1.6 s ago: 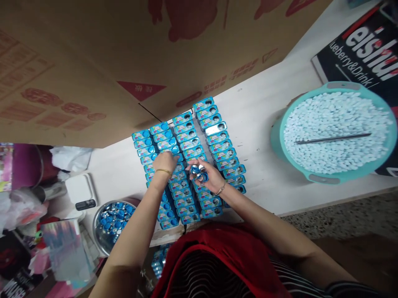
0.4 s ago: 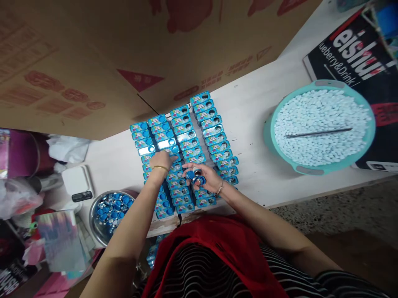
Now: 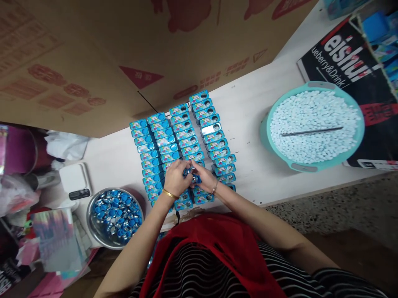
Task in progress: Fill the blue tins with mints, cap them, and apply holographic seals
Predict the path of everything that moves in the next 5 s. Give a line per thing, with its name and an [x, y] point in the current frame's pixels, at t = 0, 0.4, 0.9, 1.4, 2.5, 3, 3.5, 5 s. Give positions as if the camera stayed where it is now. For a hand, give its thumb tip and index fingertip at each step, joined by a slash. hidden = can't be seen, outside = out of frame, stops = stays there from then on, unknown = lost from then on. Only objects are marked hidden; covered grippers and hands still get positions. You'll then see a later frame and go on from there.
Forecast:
handful of blue metal caps: [193, 175] [192, 178] [197, 179] [198, 184] [196, 194] [200, 195] [200, 200] [206, 208]
left hand: [188, 174]/[190, 170] [186, 172]/[187, 173] [176, 163]/[173, 167] [187, 167]/[184, 168] [191, 188]/[188, 189] [177, 176]/[174, 168] [179, 171]/[158, 155] [199, 199]/[199, 199]
right hand: [191, 160]/[182, 164] [189, 161]/[180, 166] [195, 164]/[186, 169] [197, 162]/[185, 177] [192, 172]/[184, 188] [193, 180]/[188, 189] [192, 189]/[186, 192] [199, 197]/[200, 198]

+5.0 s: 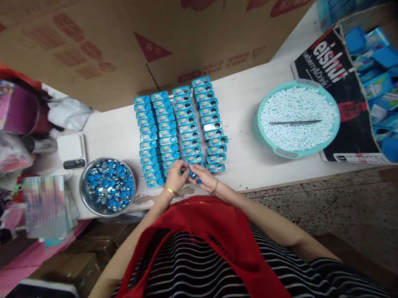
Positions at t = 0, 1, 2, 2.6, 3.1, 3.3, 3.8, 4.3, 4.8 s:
handful of blue metal caps: [193, 176] [196, 177] [195, 186] [195, 189] [201, 192] [201, 193] [199, 195] [204, 196] [201, 184]
left hand: [188, 170]/[188, 169] [176, 162]/[170, 165] [186, 181]/[187, 179] [186, 182]/[187, 182] [178, 171]/[176, 171] [180, 169]/[173, 173] [187, 183]/[186, 185] [182, 176]/[177, 183] [189, 181]/[186, 183]
right hand: [188, 165]/[189, 169] [190, 167]/[187, 167] [186, 178]/[184, 179] [189, 179]/[186, 181] [196, 181]/[196, 184] [195, 182]/[194, 187] [192, 182]/[191, 188] [198, 189]/[198, 188] [193, 182]/[197, 183]

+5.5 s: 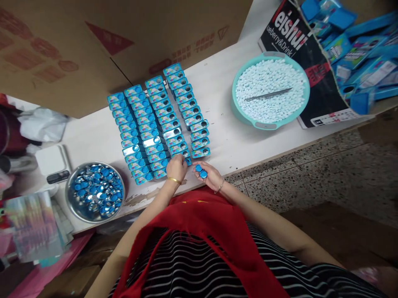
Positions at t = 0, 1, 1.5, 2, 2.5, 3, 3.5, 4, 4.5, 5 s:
handful of blue metal caps: [201, 171] [194, 160] [196, 157] [192, 156] hidden hidden hidden hidden hidden hidden
left hand: [184, 162]/[186, 162] [185, 156]/[186, 155] [180, 153]/[175, 156] [180, 147]/[180, 148] [180, 145]/[175, 150] [182, 150]/[179, 152] [173, 138]/[171, 139] [179, 139]/[175, 142] [107, 200]/[88, 202] [107, 199]/[100, 189]
right hand: [199, 162]/[195, 165] [190, 147]/[190, 154] [193, 144]/[189, 152] [189, 139]/[185, 149] [193, 133]/[186, 147] [186, 139]/[186, 140] [181, 143]/[184, 123] [183, 144]/[188, 124] [102, 199]/[103, 188] [101, 188]/[106, 187]

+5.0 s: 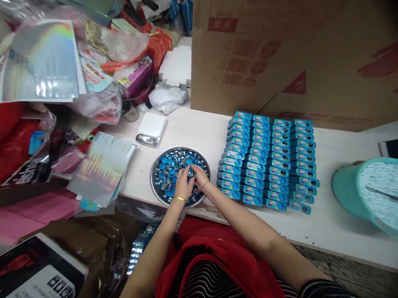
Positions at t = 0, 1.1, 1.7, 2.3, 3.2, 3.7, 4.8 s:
handful of blue metal caps: [191, 173] hidden [320, 183] [335, 178] [332, 169] [324, 169] [318, 160]
left hand: [192, 178]/[191, 165] [191, 178]/[193, 177] [278, 159]/[276, 160] [284, 161]/[277, 160] [289, 153]/[281, 154] [301, 150]/[299, 152] [290, 137]/[289, 137]

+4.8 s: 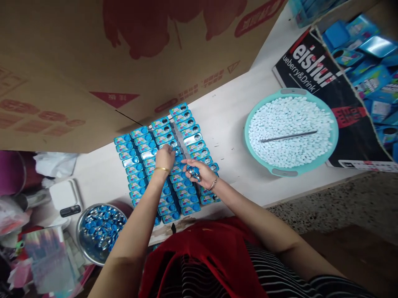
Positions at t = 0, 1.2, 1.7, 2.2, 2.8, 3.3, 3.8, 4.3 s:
handful of blue metal caps: [193, 172] [191, 166] [190, 164] [190, 162] [190, 161] [186, 154] [185, 149] [183, 144]
left hand: [174, 151]/[174, 151] [171, 143]/[169, 143] [179, 147]/[176, 148] [168, 136]/[163, 138] [190, 154]/[188, 154] [177, 139]/[175, 139] [166, 129]/[158, 132] [181, 142]/[181, 142]
right hand: [187, 161]/[183, 162] [189, 148]/[181, 152] [189, 145]/[181, 148] [187, 147]/[185, 153] [191, 137]/[181, 153] [182, 137]/[178, 146] [181, 137]/[181, 142] [185, 130]/[184, 138]

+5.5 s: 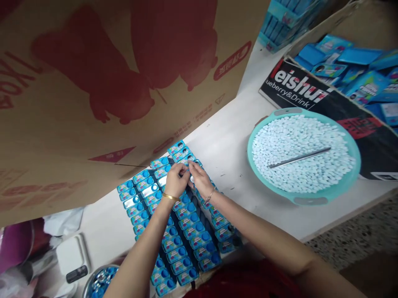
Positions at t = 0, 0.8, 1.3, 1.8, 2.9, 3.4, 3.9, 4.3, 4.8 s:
handful of blue metal caps: [192, 179] [202, 174] [201, 177] hidden hidden hidden hidden hidden hidden
left hand: [188, 171]/[187, 172] [189, 150]/[185, 149] [191, 161]/[191, 161] [186, 151]/[180, 153] [191, 157]/[184, 161] [148, 258]/[142, 250] outside/[125, 292] outside outside
right hand: [189, 162]/[185, 163] [206, 147]/[194, 159] [196, 152]/[191, 167] [206, 147]/[203, 146] [190, 155]/[200, 140] [164, 248]/[162, 231] outside/[127, 285] outside outside

